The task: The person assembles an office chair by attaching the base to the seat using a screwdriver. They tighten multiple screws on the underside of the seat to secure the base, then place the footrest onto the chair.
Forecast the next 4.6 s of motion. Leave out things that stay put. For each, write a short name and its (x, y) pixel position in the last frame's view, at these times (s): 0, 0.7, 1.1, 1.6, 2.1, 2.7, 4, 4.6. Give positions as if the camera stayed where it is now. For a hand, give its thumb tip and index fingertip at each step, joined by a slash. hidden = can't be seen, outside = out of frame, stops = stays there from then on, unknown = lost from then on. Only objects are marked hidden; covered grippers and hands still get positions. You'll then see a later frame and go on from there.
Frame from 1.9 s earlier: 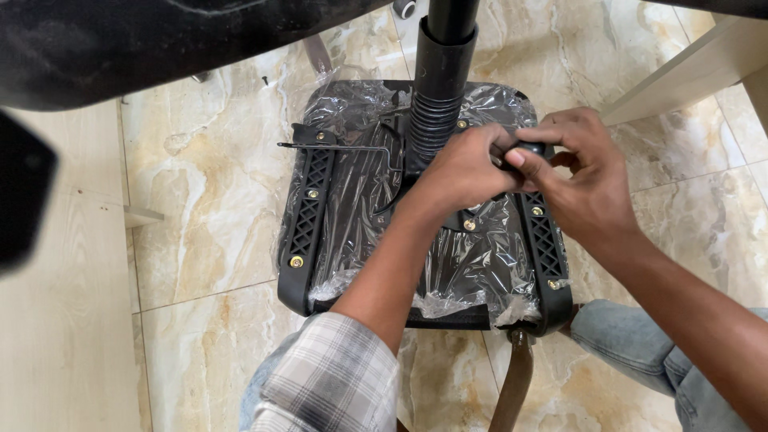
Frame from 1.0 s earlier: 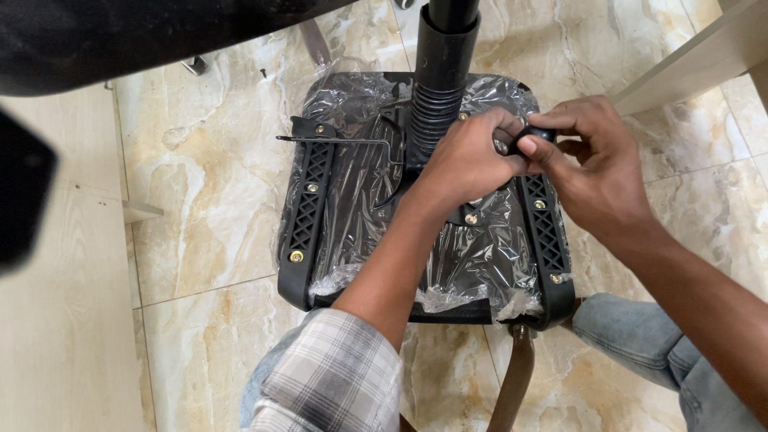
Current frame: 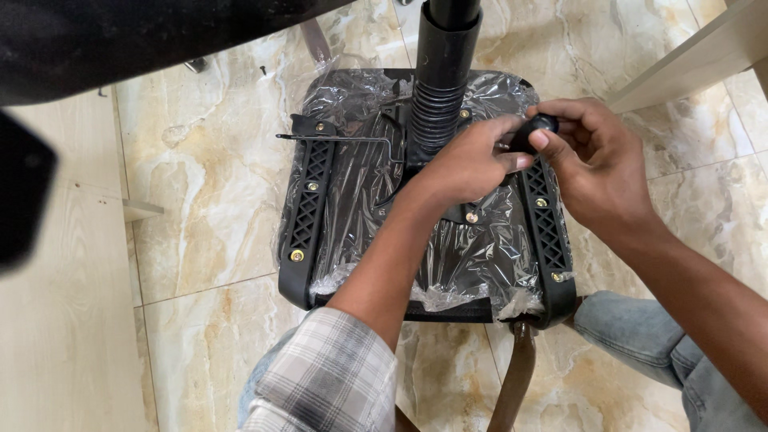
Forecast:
black-handled screwdriver: (527, 136) (514, 142) (514, 140) (509, 149) (592, 154) (596, 169) (656, 347) outside
brass screw with washer: (472, 217) (472, 217) (472, 217) (472, 217) (472, 217) hidden (511, 264) outside
left hand: (543, 159)/(538, 130) (523, 171)/(513, 142) (520, 172)/(514, 140) (517, 177)/(502, 147) (469, 221)/(472, 196) (451, 214)/(458, 207) (540, 267)/(517, 243) outside
right hand: (531, 138)/(537, 113) (521, 140)/(531, 112) (520, 142)/(527, 112) (513, 156)/(518, 121) (651, 93)/(662, 87) (652, 111)/(658, 106) (597, 244)/(568, 211) outside/(717, 354)

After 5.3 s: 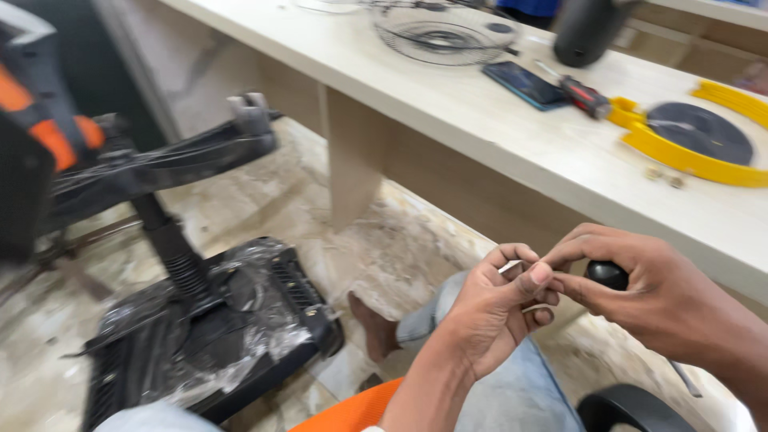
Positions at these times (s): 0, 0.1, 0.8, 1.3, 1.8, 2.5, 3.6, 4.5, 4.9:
black-handled screwdriver: (636, 314) (689, 338) outside outside outside hidden (311, 304) (268, 231) (270, 247)
black office chair seat with wheeled base: (210, 322) (210, 322) (210, 322) (210, 322) (210, 322) (210, 322) (210, 322) (198, 255) (199, 266)
brass screw with washer: (499, 248) (524, 241) (703, 191) (703, 183) (706, 180) (708, 172) hidden hidden hidden
left hand: (539, 265)/(530, 257) (588, 273)/(578, 268) (684, 186)/(671, 170) (684, 188)/(671, 182) (683, 188)/(673, 181) (643, 209)/(641, 205) (263, 313)/(272, 336) (207, 275)/(193, 255) (208, 296)/(196, 275)
right hand: (553, 284)/(547, 272) (596, 291)/(590, 278) (724, 204)/(728, 195) (708, 190)/(712, 176) (709, 186)/(719, 179) (709, 149)/(717, 139) (326, 300)/(324, 289) (276, 243)/(280, 226) (278, 262)/(286, 247)

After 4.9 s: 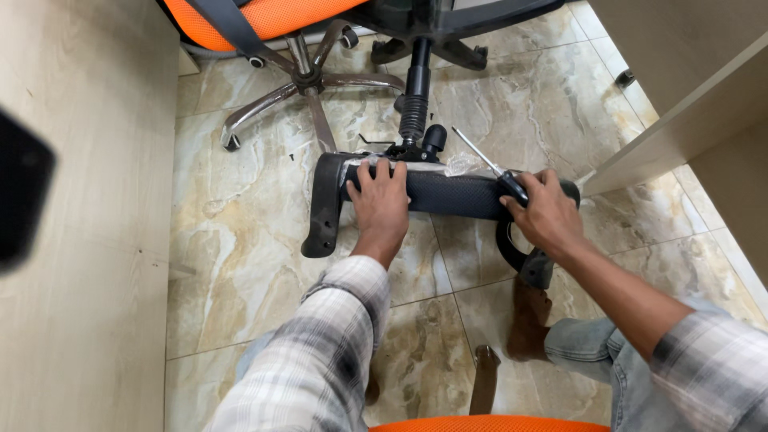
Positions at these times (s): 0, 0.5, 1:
black-handled screwdriver: (499, 173) (492, 250) (477, 288)
black office chair seat with wheeled base: (422, 166) (424, 216) (430, 238)
left hand: (405, 199)/(402, 167) (397, 262)/(393, 236) (387, 299)/(388, 275)
right hand: (502, 200)/(517, 182) (495, 272)/(509, 252) (490, 314)/(497, 290)

